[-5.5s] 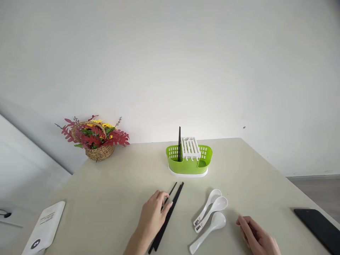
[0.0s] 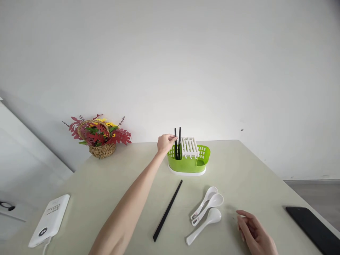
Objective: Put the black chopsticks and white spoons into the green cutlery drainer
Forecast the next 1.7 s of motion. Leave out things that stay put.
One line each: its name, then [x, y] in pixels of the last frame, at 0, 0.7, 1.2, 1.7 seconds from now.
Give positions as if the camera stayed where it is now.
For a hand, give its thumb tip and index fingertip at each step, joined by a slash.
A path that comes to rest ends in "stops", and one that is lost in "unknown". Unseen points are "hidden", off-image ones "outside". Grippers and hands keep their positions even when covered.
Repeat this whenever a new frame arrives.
pair of black chopsticks: [168, 210] [168, 210] [168, 210] [169, 202]
left hand: [180, 137]/[177, 139] [180, 136]/[178, 137] [164, 146]/[164, 147] [167, 204]/[169, 203]

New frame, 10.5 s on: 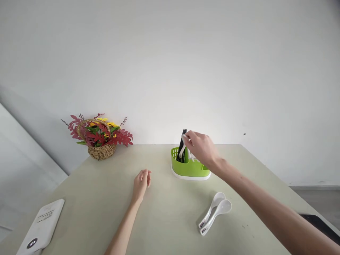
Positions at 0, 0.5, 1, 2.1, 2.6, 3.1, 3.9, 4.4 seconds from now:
white soup spoon: [183, 148] hidden hidden [170, 152] stops
white soup spoon with label: [216, 214] [216, 214] [216, 214] [216, 214] [218, 219] [190, 147] [179, 153] [174, 156]
left hand: [149, 169]/[152, 175] [153, 171]/[154, 177] [154, 172]/[155, 178] [155, 173]/[156, 179] stops
right hand: [185, 138]/[186, 142] [169, 157]/[170, 151] [168, 157]/[170, 151] [229, 202]/[230, 204] [224, 201]/[232, 210] [207, 143]/[208, 148] [176, 165]/[177, 159] [177, 162]/[177, 159]

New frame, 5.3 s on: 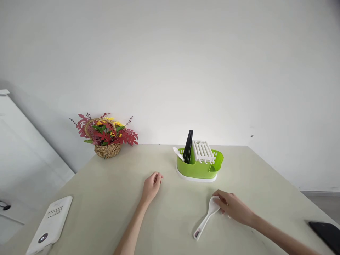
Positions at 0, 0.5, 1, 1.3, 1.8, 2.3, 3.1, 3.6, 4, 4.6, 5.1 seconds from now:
white soup spoon with label: [208, 216] [199, 149] [186, 156] [184, 159] [228, 150] stops
green cutlery drainer: [199, 164] [199, 164] [199, 164] [199, 164] [199, 164] [199, 164] [199, 164] [199, 164] [199, 164] [199, 164] [222, 158]
left hand: [162, 174]/[163, 181] [161, 174]/[162, 181] [161, 174]/[162, 181] [161, 174]/[162, 181] [161, 174]/[162, 181] [162, 179]/[157, 185] [160, 187]/[155, 188] stops
right hand: [216, 195]/[214, 203] [211, 143]/[208, 143] [192, 153]/[191, 157] [191, 156]/[190, 160] [191, 164]/[188, 158] [212, 195]/[210, 200] [215, 195]/[213, 197] [215, 195]/[213, 198] [217, 192]/[215, 187] [208, 177]/[212, 170] [231, 167]/[234, 162]

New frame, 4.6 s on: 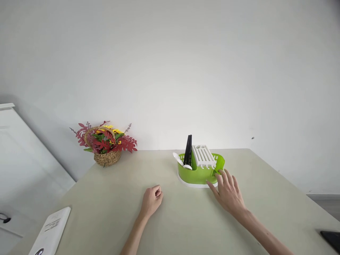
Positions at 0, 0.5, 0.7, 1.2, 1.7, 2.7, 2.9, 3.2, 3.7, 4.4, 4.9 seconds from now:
green cutlery drainer: [200, 169] [223, 162] [230, 161] [231, 161] [231, 161] [231, 161] [231, 161] [231, 161] [231, 161] [231, 161] [227, 164]
right hand: [210, 183]/[213, 175] [234, 172]/[237, 167] [241, 171]/[243, 166] [228, 194]/[231, 183] [218, 200]/[219, 188] unknown

